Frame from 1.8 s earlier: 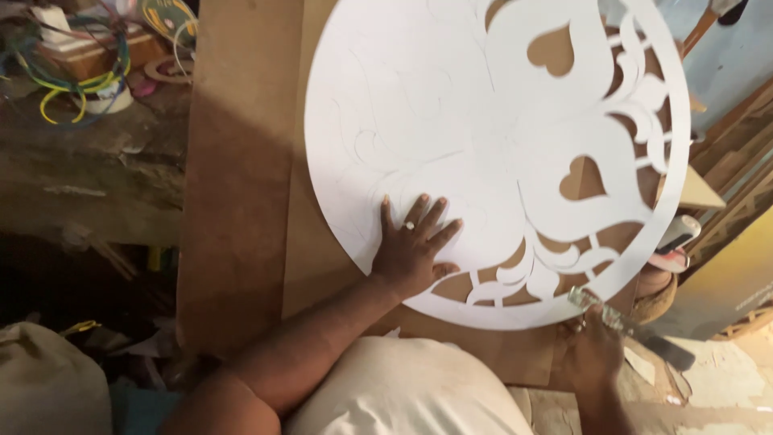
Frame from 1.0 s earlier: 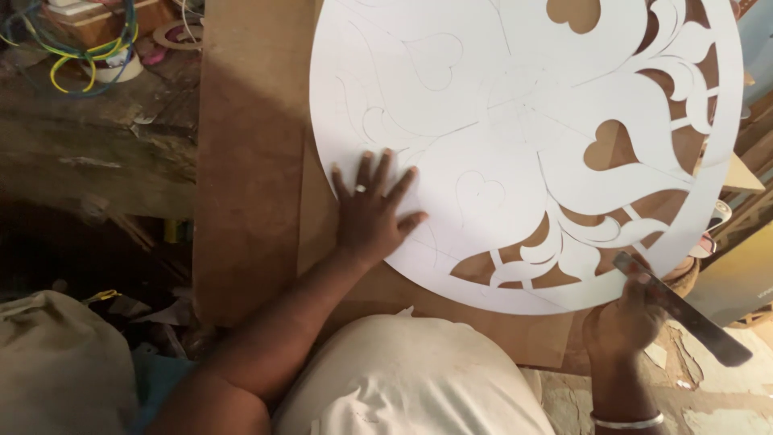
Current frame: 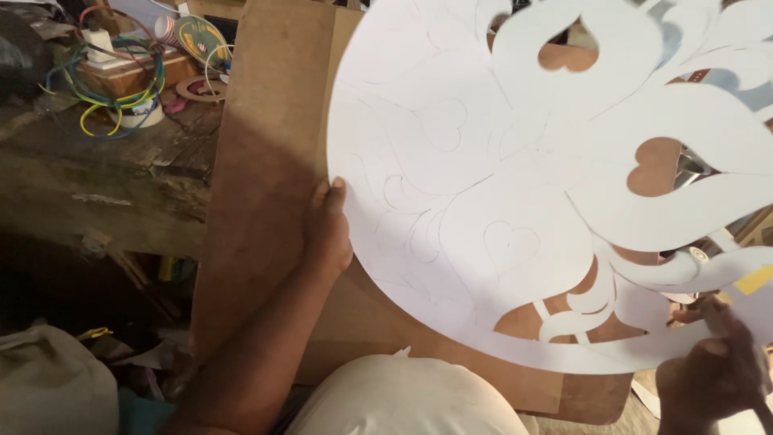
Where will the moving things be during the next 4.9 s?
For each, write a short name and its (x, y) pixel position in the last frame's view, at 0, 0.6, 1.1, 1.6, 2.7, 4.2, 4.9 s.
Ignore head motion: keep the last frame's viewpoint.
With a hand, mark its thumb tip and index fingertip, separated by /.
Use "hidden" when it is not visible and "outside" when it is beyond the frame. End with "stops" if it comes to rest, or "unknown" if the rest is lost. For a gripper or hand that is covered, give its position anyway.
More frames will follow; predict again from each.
round white paper stencil: (540, 151) (488, 149) (475, 200) (468, 202) (497, 119) (481, 232) (481, 232)
flat metal cutting knife: (743, 356) (609, 329) (532, 346) (528, 348) (524, 356) (569, 268) (573, 243)
left hand: (340, 179)/(353, 177) (327, 198)/(336, 185) (414, 258)/(403, 215) (414, 260)/(397, 205) (437, 294)/(446, 228) (479, 292)/(477, 230) (479, 295)/(478, 230)
right hand: (712, 341)/(703, 312) (568, 299)/(555, 289) (516, 308)/(511, 290) (514, 311)/(509, 292) (511, 319)/(508, 296) (524, 248)/(520, 237) (530, 235)/(518, 251)

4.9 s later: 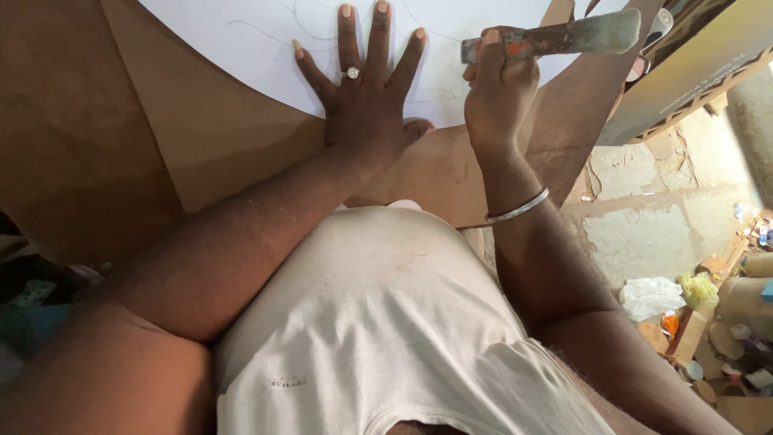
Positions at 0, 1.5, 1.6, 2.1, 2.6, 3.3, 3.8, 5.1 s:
flat metal cutting knife: (551, 40) (541, 40) (538, 41) (531, 44) (537, 60) (529, 48) (524, 44) (531, 55)
left hand: (424, 131)/(421, 35) (423, 130)/(422, 36) (423, 130)/(421, 36) (424, 129)/(421, 35) (423, 137)/(417, 46) (426, 138)/(418, 47) (424, 135)/(418, 46) (415, 124)/(435, 60)
right hand: (495, 34)/(476, 62) (485, 52)/(467, 67) (483, 56)/(465, 73) (475, 58)/(463, 89) (476, 59)/(465, 63) (475, 43)/(460, 51) (470, 53)/(456, 66) (462, 64)/(460, 60)

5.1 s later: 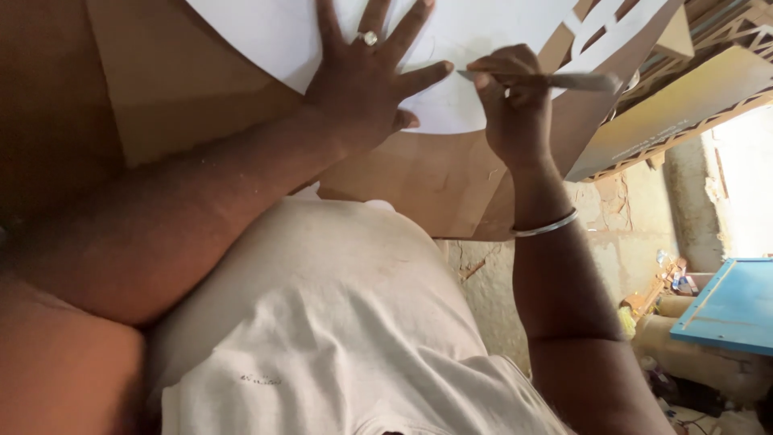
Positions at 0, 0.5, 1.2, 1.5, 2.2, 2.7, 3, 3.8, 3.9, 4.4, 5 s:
flat metal cutting knife: (541, 80) (538, 60) (532, 55) (514, 42) (517, 38) (530, 42) (532, 47) (540, 66) (540, 67) (539, 76) (548, 66)
right hand: (474, 74)/(472, 69) (470, 64)/(470, 62) (468, 60)/(470, 60) (469, 58)/(470, 57) (463, 54)/(468, 56) (469, 60)/(472, 61) (470, 63)/(474, 66) (474, 75)/(476, 85) (475, 77)/(474, 89) (476, 85)/(473, 96) (484, 74)/(479, 75)

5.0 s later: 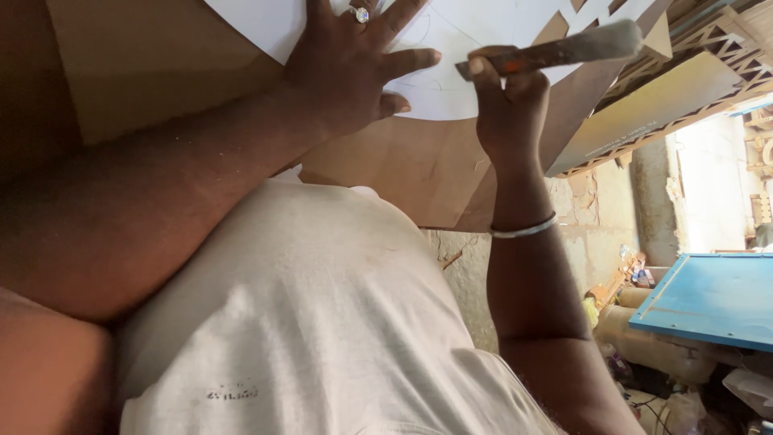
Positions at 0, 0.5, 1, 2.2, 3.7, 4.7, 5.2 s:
round white paper stencil: (459, 18) (459, 18) (459, 18) (459, 18) outside outside outside
flat metal cutting knife: (547, 54) (526, 35) (525, 28) (523, 53) (403, 137) outside outside
left hand: (402, 105)/(431, 54) (401, 110)/(431, 56) (401, 110)/(431, 56) (400, 114)/(426, 60) (368, 22)/outside (364, 39)/outside (362, 45)/outside
right hand: (480, 60)/(475, 61) (457, 51)/(459, 50) (455, 48)/(459, 49) (460, 77)/(460, 88) (411, 119)/(403, 65) outside outside

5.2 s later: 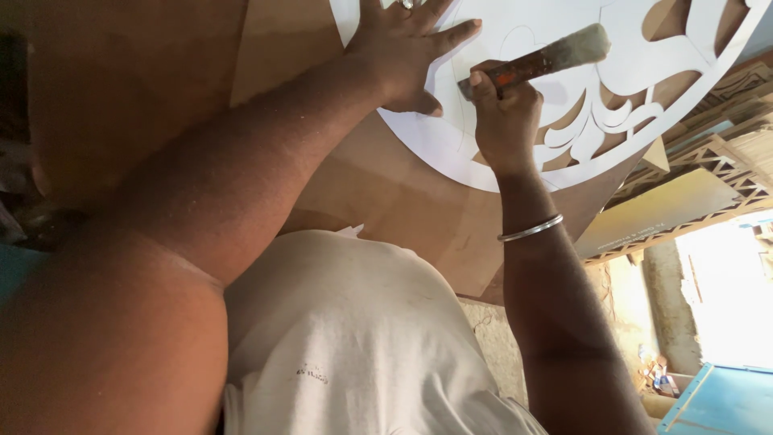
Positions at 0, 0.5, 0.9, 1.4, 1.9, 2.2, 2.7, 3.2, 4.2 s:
flat metal cutting knife: (534, 65) (533, 64) (527, 56) (523, 50) (522, 51) (523, 50) (525, 54) (525, 56) (524, 73)
left hand: (429, 117)/(474, 21) (429, 117)/(472, 21) (431, 117)/(473, 19) (429, 116)/(466, 13) (428, 114)/(465, 11) (427, 113)/(465, 10) (429, 113)/(464, 10) (427, 108)/(462, 6) (428, 109)/(458, 7)
right hand: (472, 71)/(473, 72) (474, 72)/(472, 74) (472, 71)/(471, 73) (468, 69)/(470, 72) (466, 71)/(467, 75) (467, 70)/(468, 74) (467, 72)/(468, 78) (468, 75)/(470, 79) (467, 90)/(470, 99)

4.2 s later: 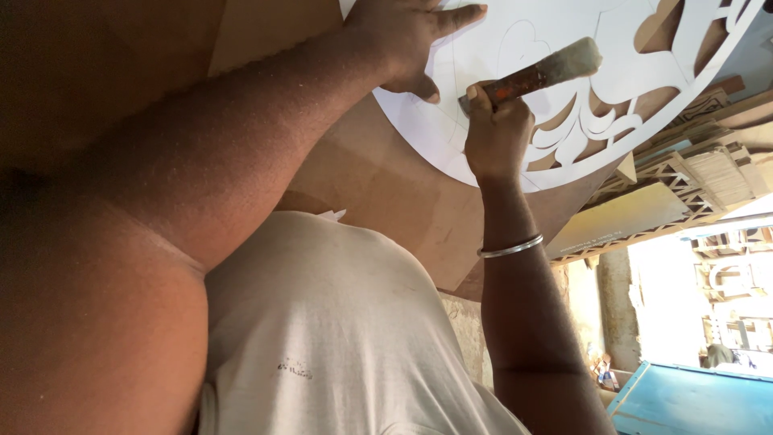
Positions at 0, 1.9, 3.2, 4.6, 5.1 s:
flat metal cutting knife: (530, 79) (518, 109) (512, 128) (500, 143) (530, 97)
left hand: (431, 102)/(474, 2) (426, 107)/(464, 7) (423, 107)/(461, 6) (424, 116)/(465, 30) (425, 118)/(467, 31)
right hand: (473, 88)/(473, 98) (465, 115)/(464, 121) (460, 128)/(456, 139) (461, 145)/(454, 152) (478, 100)/(479, 97)

